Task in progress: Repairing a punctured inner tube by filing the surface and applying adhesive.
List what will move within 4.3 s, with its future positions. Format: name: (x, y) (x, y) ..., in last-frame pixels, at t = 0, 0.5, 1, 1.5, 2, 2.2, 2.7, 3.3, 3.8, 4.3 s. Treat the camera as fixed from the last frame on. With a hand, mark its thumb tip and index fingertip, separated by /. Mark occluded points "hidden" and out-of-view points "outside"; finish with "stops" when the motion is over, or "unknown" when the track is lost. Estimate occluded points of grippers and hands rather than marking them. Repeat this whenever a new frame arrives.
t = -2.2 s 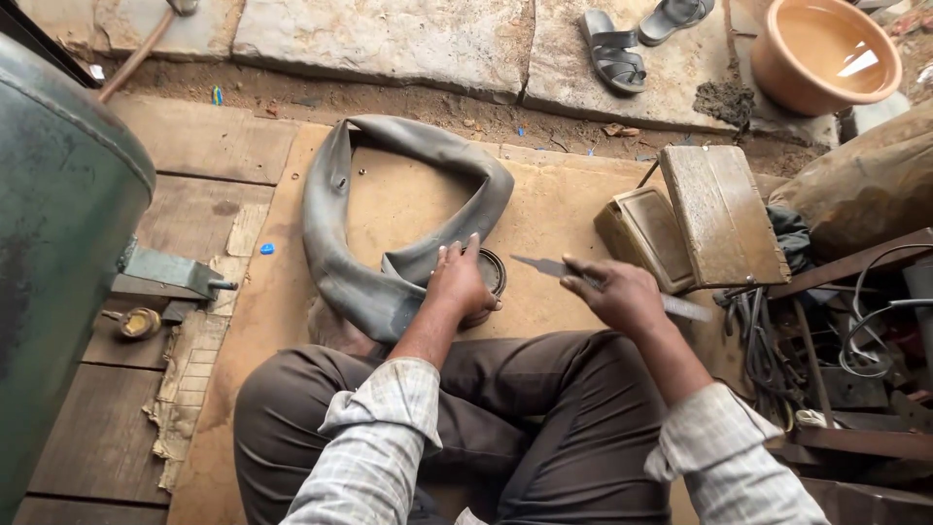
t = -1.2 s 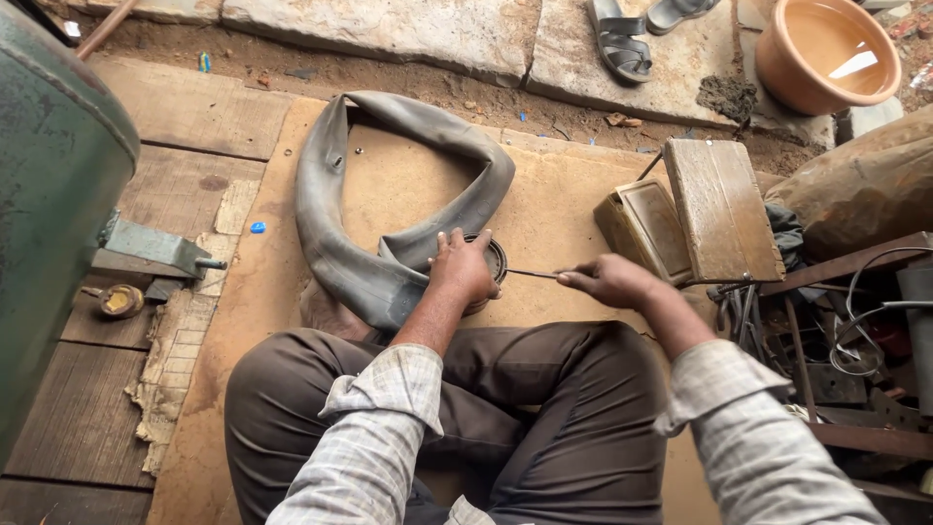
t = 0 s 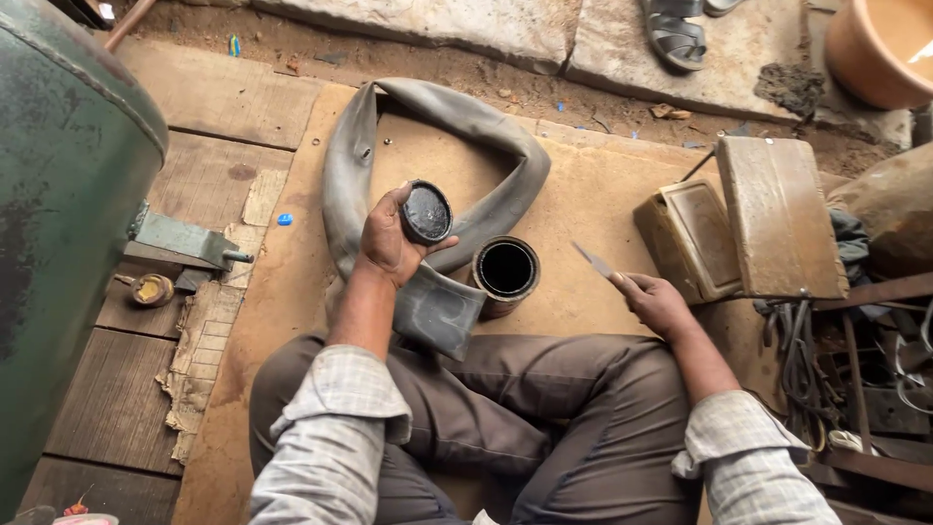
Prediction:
round black can lid: (426, 213) (407, 208) (455, 219) (596, 209) (766, 239) (776, 249) stops
long metal file: (630, 287) (608, 299) stops
left hand: (402, 182)/(430, 187) (362, 172)/(395, 179) (402, 179)/(452, 194) (413, 180)/(439, 191) (372, 189)/(359, 177) (301, 184)/(314, 167) (630, 372)/(620, 324) (656, 384)/(660, 341) (658, 381)/(662, 341) (665, 376)/(664, 337)
right hand: (613, 277)/(608, 282) (612, 273)/(623, 261) (446, 259)/(473, 167) (570, 229)/(632, 177) (779, 223)/(863, 221) (715, 299)/(740, 291) (715, 365)/(731, 360) (661, 355)/(693, 339) (643, 351)/(654, 341) (879, 388)/(884, 382)

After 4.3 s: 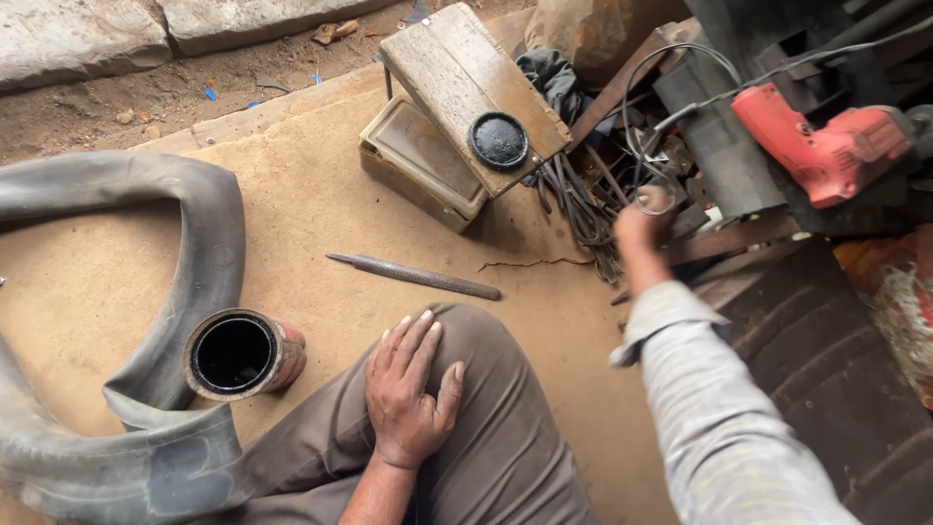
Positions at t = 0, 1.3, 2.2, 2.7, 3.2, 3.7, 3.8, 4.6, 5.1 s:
dark-handled glue brush: hidden hidden hidden hidden (429, 268) (361, 305) (365, 305) (387, 294) outside
left hand: (458, 364)/(436, 326) (451, 353)/(433, 316) (459, 363)/(436, 326) (458, 392)/(438, 355) (399, 421)/(386, 387) (348, 384)/(362, 393) (353, 386)/(366, 395) (179, 435)/(198, 436) (301, 508)/(321, 484)
right hand: (640, 199)/(640, 192) (677, 194)/(688, 182) (677, 171)/(680, 166) (626, 237)/(628, 228) (437, 283)/(420, 287) (364, 328)/(358, 322) (365, 324)/(358, 318) (382, 311)/(378, 303) outside

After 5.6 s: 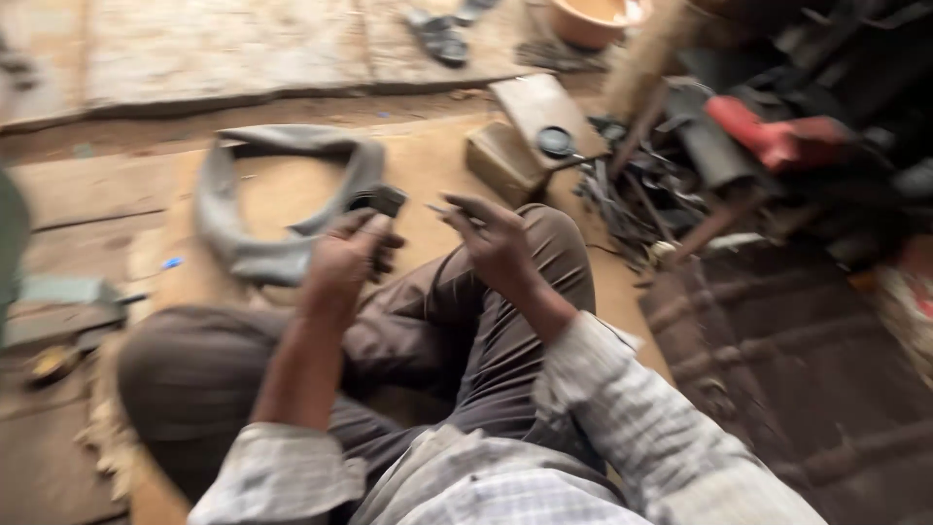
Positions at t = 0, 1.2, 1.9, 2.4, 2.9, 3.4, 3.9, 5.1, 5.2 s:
long metal file: (449, 214) (481, 226) (417, 103) (343, 160) (265, 193) (243, 182) (241, 173) (236, 130) (246, 138)
dark-handled glue brush: (372, 226) (318, 205) (313, 209) (303, 218) (290, 215) (284, 213) (283, 209) (271, 213) (258, 205)
left hand: (385, 220)/(395, 220) (319, 197)/(331, 198) (314, 205)/(327, 201) (308, 210)/(307, 198) (265, 197)/(284, 184) (269, 196)/(274, 177) (273, 192)/(274, 173) (263, 204)/(270, 195) (257, 199)/(254, 185)
right hand: (448, 213)/(448, 198) (476, 238)/(481, 222) (476, 132)/(457, 119) (388, 219)/(377, 208) (333, 250)/(325, 217) (319, 241)/(310, 209) (314, 230)/(306, 199) (295, 190)/(294, 157) (309, 199)/(311, 171)

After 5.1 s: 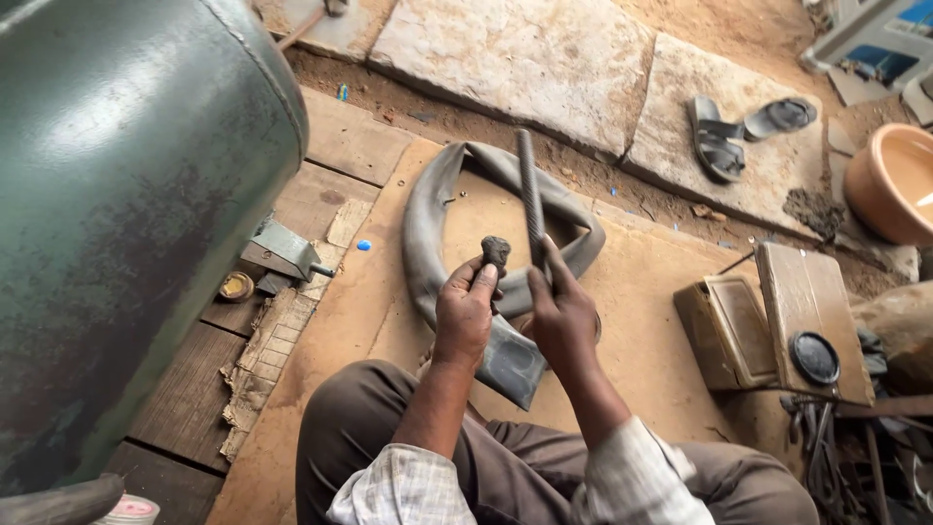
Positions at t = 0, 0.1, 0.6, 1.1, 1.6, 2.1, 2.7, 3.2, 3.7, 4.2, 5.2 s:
long metal file: (534, 211) (542, 228) (515, 262) (539, 233) (895, 414) hidden hidden hidden hidden hidden hidden
dark-handled glue brush: (491, 274) (489, 265) (487, 267) (494, 275) (491, 275) (489, 271) (520, 303) (486, 310) (544, 263) (477, 346) (555, 248)
left hand: (492, 264)/(500, 254) (493, 262)/(495, 242) (497, 267)/(495, 248) (497, 280)/(507, 261) (498, 266)/(506, 263) (502, 263)/(499, 256) (508, 276)/(499, 260) (402, 234)/(463, 213) (355, 235)/(424, 197) (358, 242)/(410, 206) (390, 244)/(472, 224)
right hand: (533, 274)/(549, 238) (543, 295)/(556, 261) (529, 324)/(542, 283) (546, 296)/(560, 258) (833, 430)/(839, 437) outside (584, 340)/(586, 308) (498, 328)/(505, 279) (528, 284)/(514, 262) (507, 354)/(486, 327) (564, 265)/(559, 257)

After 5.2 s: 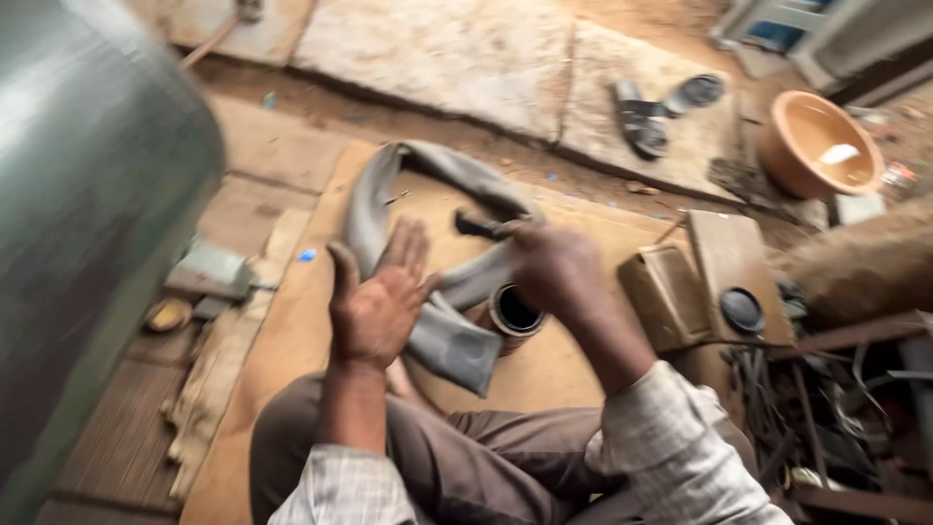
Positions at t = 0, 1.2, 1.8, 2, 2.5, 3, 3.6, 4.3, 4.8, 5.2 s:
dark-handled glue brush: (503, 233) (551, 252) (630, 285) (630, 280) (627, 276) (629, 266) (621, 268) (532, 279) (546, 278) (582, 264)
grey rubber inner tube: (437, 262) (437, 262) (437, 262) (437, 262) (457, 217) (470, 213) (461, 220) (448, 227) stops
left hand: (334, 246)/(419, 217) (356, 233)/(405, 214) (436, 293)/(414, 290) (442, 341)/(433, 358) (407, 271)/(426, 266) (409, 267)/(429, 256) (403, 276)/(423, 266) (384, 279)/(407, 269) stops
right hand: (514, 249)/(508, 242) (563, 270)/(558, 246) (630, 282)/(627, 280) (645, 271)/(635, 273) (644, 273)/(629, 272) (644, 262)/(631, 261) (635, 269)/(632, 262) (524, 280)/(529, 272) (544, 279)/(551, 271) (597, 262)/(601, 253)

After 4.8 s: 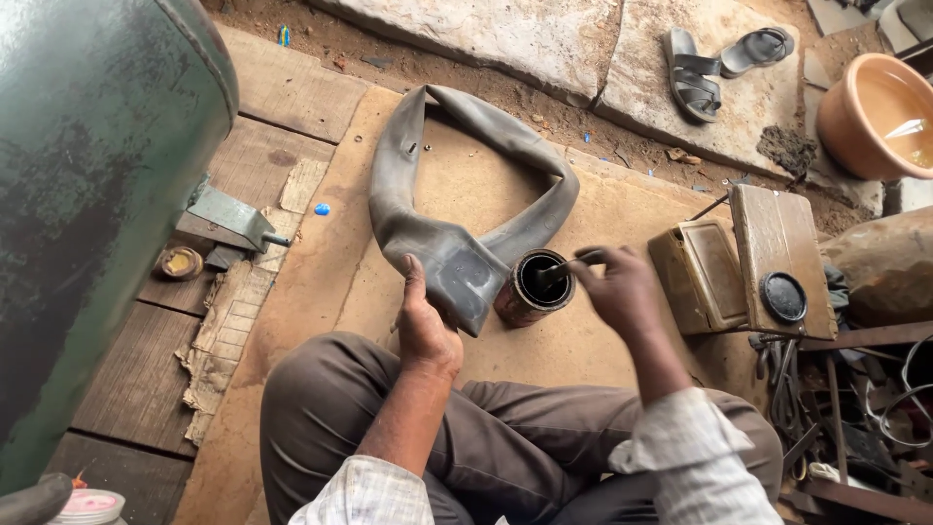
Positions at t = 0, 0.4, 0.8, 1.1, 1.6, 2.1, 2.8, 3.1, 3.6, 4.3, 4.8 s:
dark-handled glue brush: (571, 265) (614, 254) (636, 248) (637, 250) (578, 277) (572, 282) (600, 281) (618, 283) (584, 293) (614, 276) (532, 281)
left hand: (404, 260)/(430, 249) (401, 259)/(427, 250) (399, 260)/(424, 254) (401, 258)/(422, 259) (402, 258)/(426, 254) (400, 258)/(420, 257) (398, 258)/(421, 257) (399, 259)/(420, 258) (397, 259)/(422, 252) (410, 260)/(435, 256) (417, 262)/(448, 254)
right hand: (570, 267)/(578, 258) (631, 253)/(636, 242) (659, 250)/(664, 236) (659, 252)/(665, 237) (587, 284)/(589, 268) (583, 294)/(587, 282) (625, 295)/(630, 282) (648, 294)/(649, 287) (605, 296)/(607, 293) (651, 279)/(649, 272) (546, 283)/(554, 266)

